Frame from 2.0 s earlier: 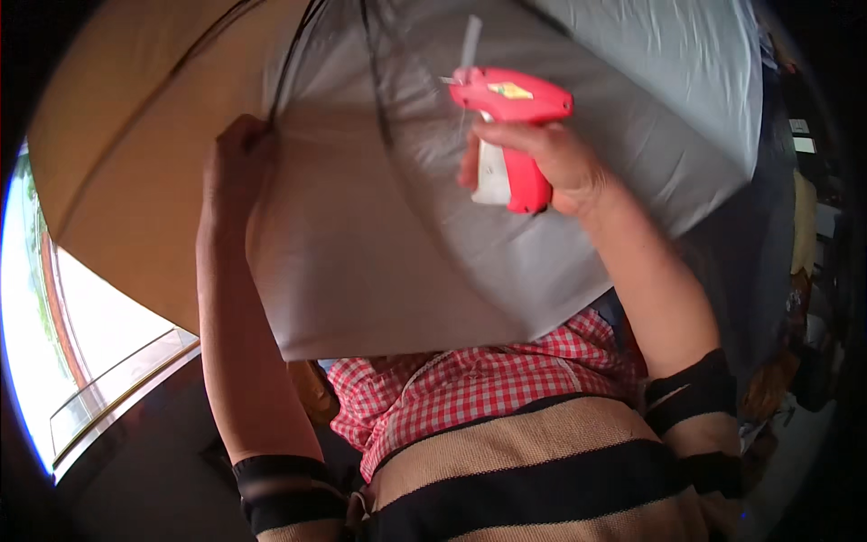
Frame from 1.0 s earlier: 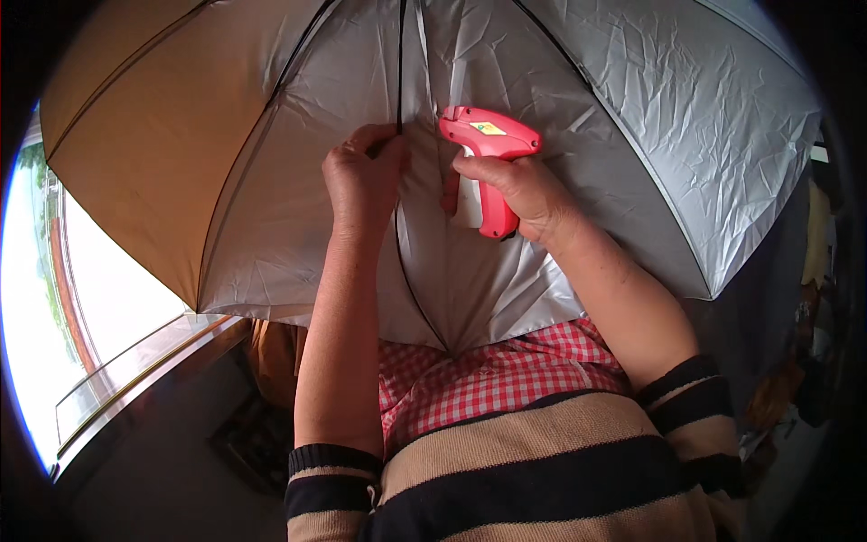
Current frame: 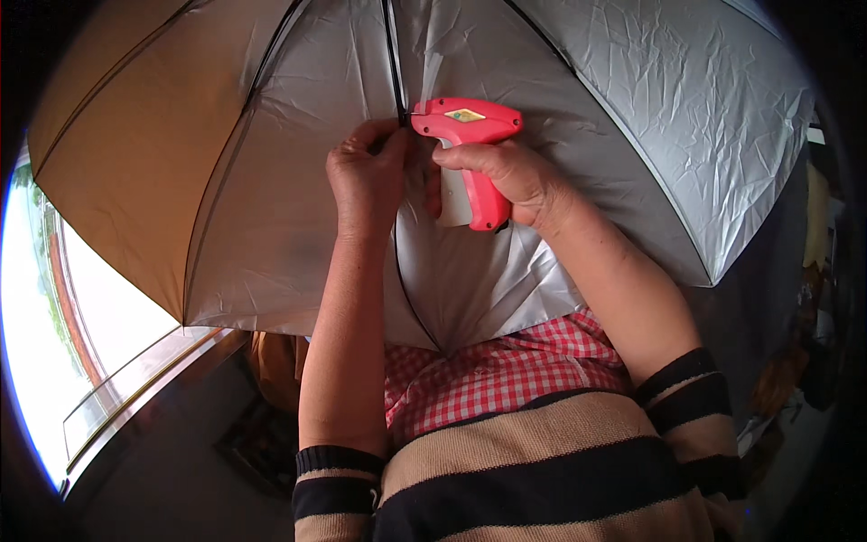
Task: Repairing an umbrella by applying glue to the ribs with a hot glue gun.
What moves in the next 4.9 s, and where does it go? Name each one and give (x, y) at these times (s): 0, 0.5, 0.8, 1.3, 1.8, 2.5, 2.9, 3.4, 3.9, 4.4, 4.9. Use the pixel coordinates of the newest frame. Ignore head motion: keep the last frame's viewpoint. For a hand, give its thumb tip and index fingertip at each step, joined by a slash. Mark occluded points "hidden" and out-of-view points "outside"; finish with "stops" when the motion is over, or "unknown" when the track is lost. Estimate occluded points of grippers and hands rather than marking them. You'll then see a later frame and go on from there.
red and white tagging gun: (471, 146) (491, 139) (473, 201) (639, 300) (639, 397) hidden hidden hidden hidden hidden hidden
brown umbrella with silver lining: (400, 106) (389, 114) (373, 125) (370, 134) (338, 31) (316, 2) hidden hidden hidden hidden hidden
left hand: (402, 134)/(404, 127) (330, 144)/(333, 139) (355, 139)/(338, 119) (433, 249)/(415, 211) (403, 217)/(399, 200) (432, 237)/(426, 232) (317, 484)/(433, 469) (511, 463)/(531, 451) (557, 489)/(558, 470) (498, 520)/(525, 513) (652, 444)/(651, 435)
right hand: (441, 153)/(425, 142) (448, 148)/(438, 152) (459, 194)/(450, 195) (641, 329)/(606, 286) (638, 366)/(655, 365) unknown

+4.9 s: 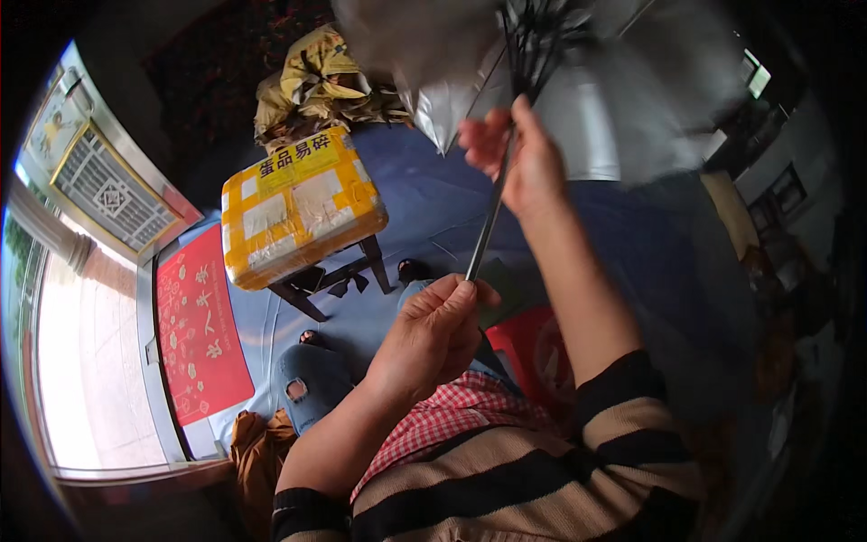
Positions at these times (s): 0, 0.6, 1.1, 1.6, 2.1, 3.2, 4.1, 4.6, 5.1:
brown umbrella with silver lining: (542, 75) (559, 233) (476, 267) hidden hidden hidden hidden hidden hidden
brown umbrella with silver lining: hidden hidden hidden (306, 459) (322, 461) (147, 406) (327, 373) (277, 344) (389, 142)
left hand: (470, 290)/(491, 308) (387, 302)/(389, 294) (265, 352)/(259, 343) (340, 491)/(327, 492) (320, 457)/(293, 456) unknown
right hand: (524, 99)/(491, 119) (649, 178)/(643, 173) (499, 248)/(499, 239) (636, 271)/(630, 274) (660, 290)/(652, 289) (354, 311)/(328, 295) (387, 392)/(375, 373) (372, 232)/(376, 212) (412, 210)/(397, 221)

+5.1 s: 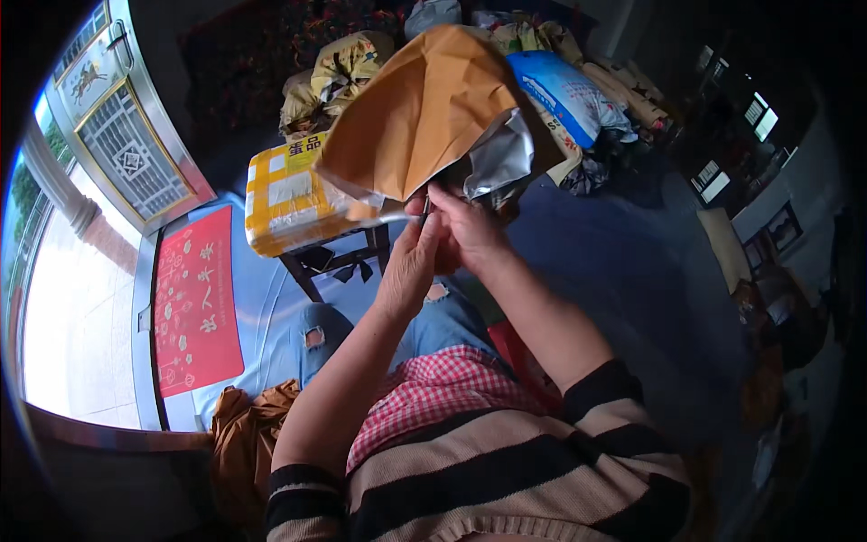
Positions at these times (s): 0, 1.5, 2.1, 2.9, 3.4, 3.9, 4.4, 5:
brown umbrella with silver lining: (433, 122) (470, 146) (584, 27) (589, 49) (380, 95) (332, 109) (318, 114) (322, 104)
left hand: (432, 215)/(448, 224) (458, 306)/(456, 337) (514, 339)/(514, 357) (502, 354)/(503, 385) (309, 164)/(306, 139) (405, 323)/(401, 302) (364, 322)/(359, 314) (364, 342)/(357, 333)
right hand: (442, 184)/(427, 193) (482, 157)/(461, 165) (575, 61)/(548, 69) outside outside (364, 173)/(370, 171) (377, 260)/(376, 256) (477, 190)/(488, 187)

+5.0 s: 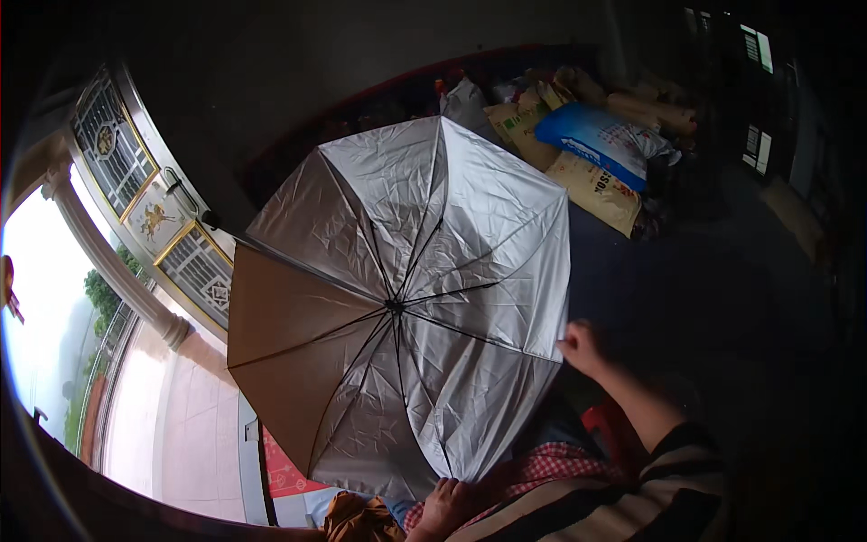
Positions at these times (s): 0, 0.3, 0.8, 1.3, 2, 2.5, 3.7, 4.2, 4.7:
brown umbrella with silver lining: (394, 306) (393, 307) (395, 307) (388, 306) (408, 323) (388, 355) (373, 324) stops
left hand: (471, 499)/(464, 494) (470, 497)/(465, 491) (493, 484)/(487, 475) (479, 488)/(472, 480) (469, 484)/(465, 483) (449, 487)/(446, 482) (606, 496)/(621, 489) (610, 477)/(622, 470) (631, 477)/(629, 466)
right hand: (557, 348)/(567, 341) (552, 350)/(547, 347) (562, 360)/(564, 355) (651, 418)/(651, 417) (638, 426)/(656, 421) (646, 413)/(648, 410) (616, 427)/(607, 431) (601, 410)/(592, 407) (610, 385)/(602, 375)

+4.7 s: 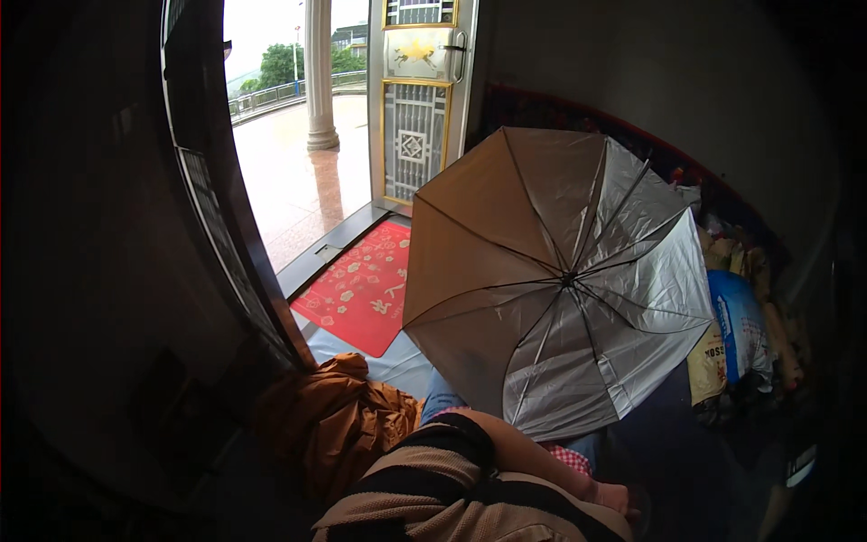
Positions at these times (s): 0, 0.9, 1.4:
left hand: (614, 528)/(617, 519) (586, 503)/(590, 494) (568, 490)/(572, 487)
right hand: (641, 460)/(641, 450) (607, 507)/(617, 500) (572, 512)/(574, 502)

